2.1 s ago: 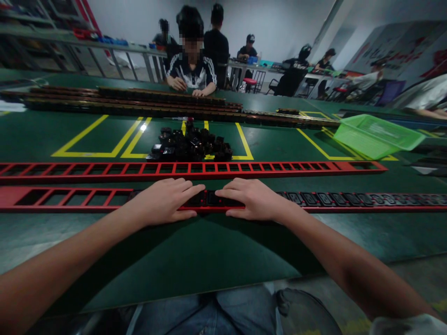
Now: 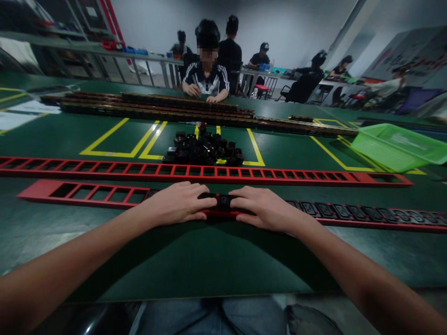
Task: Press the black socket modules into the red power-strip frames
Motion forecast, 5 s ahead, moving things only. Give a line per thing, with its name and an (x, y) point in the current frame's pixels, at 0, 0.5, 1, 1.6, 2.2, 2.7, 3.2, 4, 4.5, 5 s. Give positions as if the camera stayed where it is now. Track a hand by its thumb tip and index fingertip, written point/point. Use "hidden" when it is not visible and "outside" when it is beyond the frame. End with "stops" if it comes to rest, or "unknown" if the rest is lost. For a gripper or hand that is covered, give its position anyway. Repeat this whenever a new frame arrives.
left hand: (206, 216)/(216, 202) (206, 216)/(217, 202) (205, 215)/(215, 199) (203, 212)/(207, 194) (203, 210)/(207, 194) (204, 209)/(208, 194) (204, 208)/(208, 194) (206, 209)/(210, 196) (206, 210)/(210, 196) (207, 210)/(214, 202)

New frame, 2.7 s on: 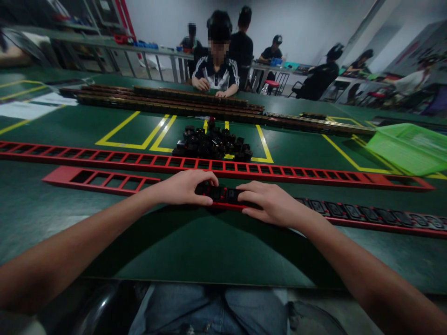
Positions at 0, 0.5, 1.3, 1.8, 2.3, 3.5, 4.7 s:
long red frame filled with black socket modules: (333, 210) (333, 210) (333, 210) (333, 210) (333, 210) (324, 210) (311, 206)
left hand: (212, 201)/(216, 187) (213, 201)/(216, 187) (214, 202)/(218, 190) (214, 202)/(218, 189) (215, 202)/(222, 195) (209, 206)/(204, 191) (216, 207)/(224, 192)
right hand: (244, 209)/(236, 202) (244, 209)/(237, 202) (244, 209)/(237, 202) (244, 209)/(230, 196) (245, 209)/(236, 201) (249, 212)/(247, 198) (242, 209)/(231, 200)

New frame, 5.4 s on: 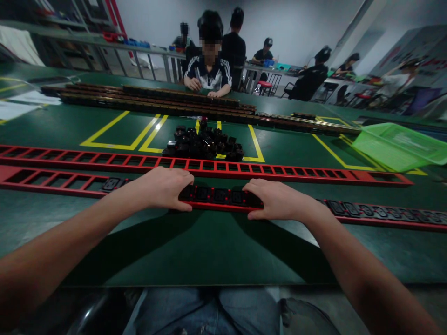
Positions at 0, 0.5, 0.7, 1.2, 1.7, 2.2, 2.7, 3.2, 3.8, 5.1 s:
long red frame filled with black socket modules: (283, 201) (259, 201) (255, 200) (258, 194) stops
left hand: (190, 205)/(186, 189) (161, 208)/(159, 191) (155, 205)/(154, 189) (195, 183)/(191, 185) (197, 185)/(193, 183) (203, 198)/(211, 175) (203, 199)/(213, 192) (203, 197)/(215, 185) (203, 201)/(217, 186) (202, 201)/(218, 187)
right hand: (249, 216)/(246, 196) (245, 214)/(243, 199) (237, 211)/(236, 195) (236, 203)/(224, 184) (236, 203)/(223, 186) (236, 203)/(224, 186) (237, 203)/(222, 192) (236, 203)/(223, 190) (234, 204)/(218, 188) (236, 205)/(223, 192)

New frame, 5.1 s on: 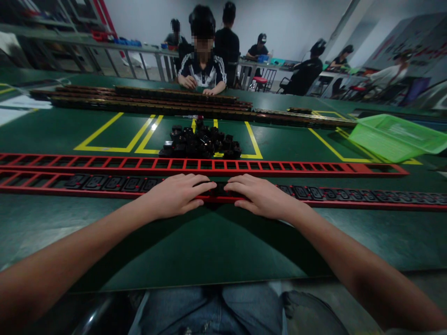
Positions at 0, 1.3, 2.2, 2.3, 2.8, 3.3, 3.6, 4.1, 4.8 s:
long red frame filled with black socket modules: (256, 192) (256, 192) (256, 192) (256, 192) (256, 192) (256, 192) (259, 191) (235, 193) (231, 192)
left hand: (202, 200)/(216, 186) (202, 200)/(214, 186) (202, 200)/(214, 187) (203, 201)/(214, 187) (203, 202)/(215, 187) (203, 199)/(214, 182) (198, 198)/(211, 181) (190, 201)/(182, 188) (200, 195)/(198, 186)
right hand: (236, 203)/(222, 191) (290, 146)/(259, 153) (293, 143)/(261, 154) (280, 152)/(256, 157) (243, 205)/(229, 183) (250, 206)/(232, 180) (262, 205)/(255, 190) (240, 203)/(228, 185) (239, 203)/(227, 185)

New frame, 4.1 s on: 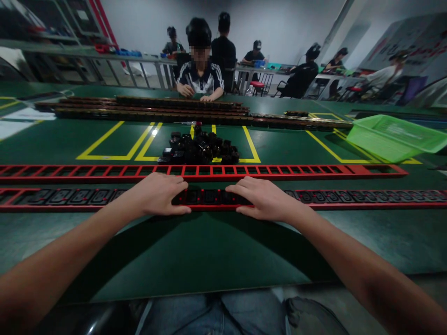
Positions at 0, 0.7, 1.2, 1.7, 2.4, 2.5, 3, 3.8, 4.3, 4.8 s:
left hand: (188, 207)/(181, 195) (198, 201)/(196, 192) (198, 203)/(200, 200) (198, 203)/(199, 201) (198, 203)/(201, 199) (199, 205)/(207, 197) (200, 210)/(218, 200) stops

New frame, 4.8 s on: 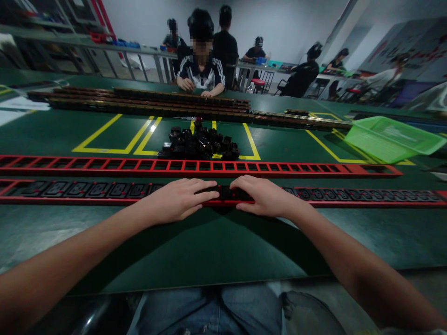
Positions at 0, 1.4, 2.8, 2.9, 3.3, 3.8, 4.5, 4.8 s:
right hand: (237, 206)/(229, 190) (239, 205)/(230, 199) stops

